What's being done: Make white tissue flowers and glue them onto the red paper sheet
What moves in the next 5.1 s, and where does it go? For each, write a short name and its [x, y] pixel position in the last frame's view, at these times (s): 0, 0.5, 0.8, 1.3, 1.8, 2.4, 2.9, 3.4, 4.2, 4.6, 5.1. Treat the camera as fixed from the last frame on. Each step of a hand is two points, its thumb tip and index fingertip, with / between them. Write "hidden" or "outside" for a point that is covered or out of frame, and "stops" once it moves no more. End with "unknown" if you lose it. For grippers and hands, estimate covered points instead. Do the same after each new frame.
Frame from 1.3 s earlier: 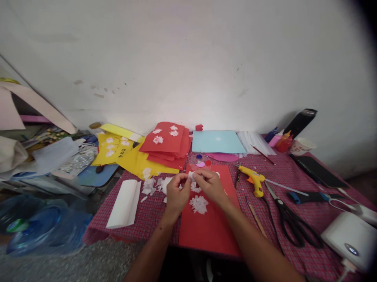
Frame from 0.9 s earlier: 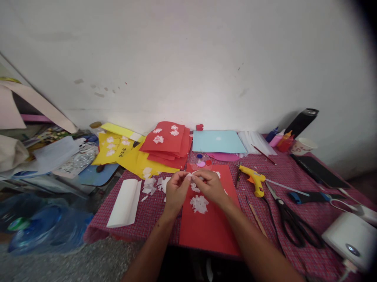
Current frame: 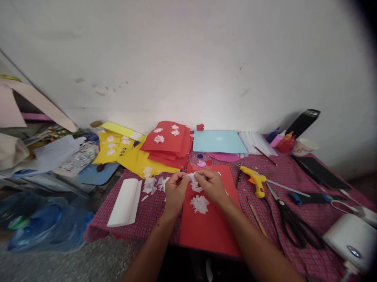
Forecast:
small folded white tissue stack: [192, 176] [193, 175] [194, 175] [194, 173] [201, 168] [196, 170] [195, 171] [193, 174] [197, 179] [201, 172] [196, 174]
thin white tissue piece: hidden hidden hidden hidden [187, 173] [185, 173] [186, 173] [188, 175] [187, 174] [171, 178] [150, 184]
left hand: [188, 176]/[189, 177] [187, 175]/[188, 178] [186, 174]/[188, 180] [186, 173]/[187, 181] [184, 173]/[187, 179] [182, 173]/[184, 177] [184, 173]/[185, 177] [188, 176]/[189, 177] [185, 176]/[187, 175] [166, 183]/[172, 178] [170, 187]/[175, 178]
right hand: [197, 175]/[195, 180] [196, 172]/[198, 181] [197, 172]/[199, 181] [194, 176]/[197, 182] [201, 169]/[203, 176] [197, 172]/[200, 179] [195, 173]/[200, 180] [192, 177]/[196, 182] [194, 181]/[192, 177] [199, 174]/[196, 167] [193, 176]/[195, 173]

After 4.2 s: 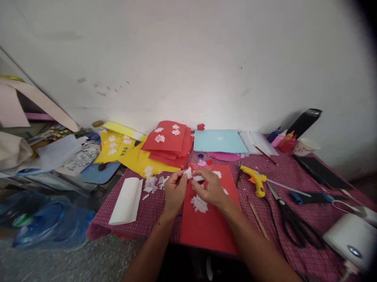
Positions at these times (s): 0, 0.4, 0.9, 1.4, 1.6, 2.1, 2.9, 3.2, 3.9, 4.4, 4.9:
small folded white tissue stack: [197, 178] [201, 171] [196, 173] [197, 170] [195, 171] [195, 168] [195, 171] [194, 170] [195, 170] [197, 172] [198, 173]
thin white tissue piece: [188, 173] [171, 177] [151, 183] stops
left hand: [185, 175]/[187, 174] [167, 182]/[172, 177] [171, 186]/[175, 177] [193, 169]/[195, 171] [191, 170]/[193, 171] [193, 171]/[195, 173] [192, 170]/[194, 177] [192, 169]/[194, 176] [193, 170]/[194, 179] [189, 171]/[189, 168] [193, 175]/[196, 172]
right hand: [195, 180]/[192, 177] [200, 173]/[197, 166] [193, 175]/[195, 172] [198, 170]/[199, 173] [199, 168]/[199, 174] [197, 170]/[198, 177] [200, 169]/[199, 177] [198, 175]/[198, 177] [195, 173]/[199, 177] [199, 175]/[201, 178] [200, 175]/[199, 178]

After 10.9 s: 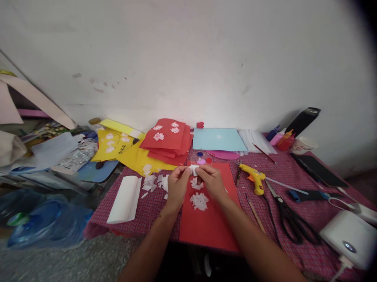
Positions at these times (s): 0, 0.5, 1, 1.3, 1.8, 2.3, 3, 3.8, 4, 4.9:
right hand: [197, 168]/[194, 174] [198, 167]/[196, 173] [201, 165]/[200, 171] [201, 166]/[201, 172] [203, 164]/[204, 173] [203, 163]/[204, 172] [195, 172]/[196, 174] [199, 167]/[200, 172] [200, 166]/[202, 171] [198, 170]/[196, 173]

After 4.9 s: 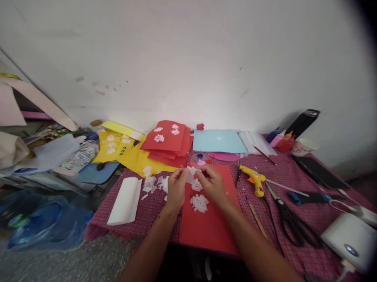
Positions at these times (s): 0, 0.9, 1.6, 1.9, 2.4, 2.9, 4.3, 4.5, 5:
left hand: [188, 169]/[190, 173] [168, 177]/[171, 176] [187, 171]/[189, 170] [200, 171]/[197, 173] [195, 172]/[196, 174] [196, 172]/[196, 175] [192, 171]/[195, 174] [192, 171]/[194, 174] [191, 174]/[191, 179]
right hand: [198, 172]/[196, 175] [201, 169]/[200, 174] [200, 167]/[201, 173] [201, 168]/[200, 172] [199, 170]/[200, 175] [198, 172]/[198, 176] [201, 170]/[204, 174] stops

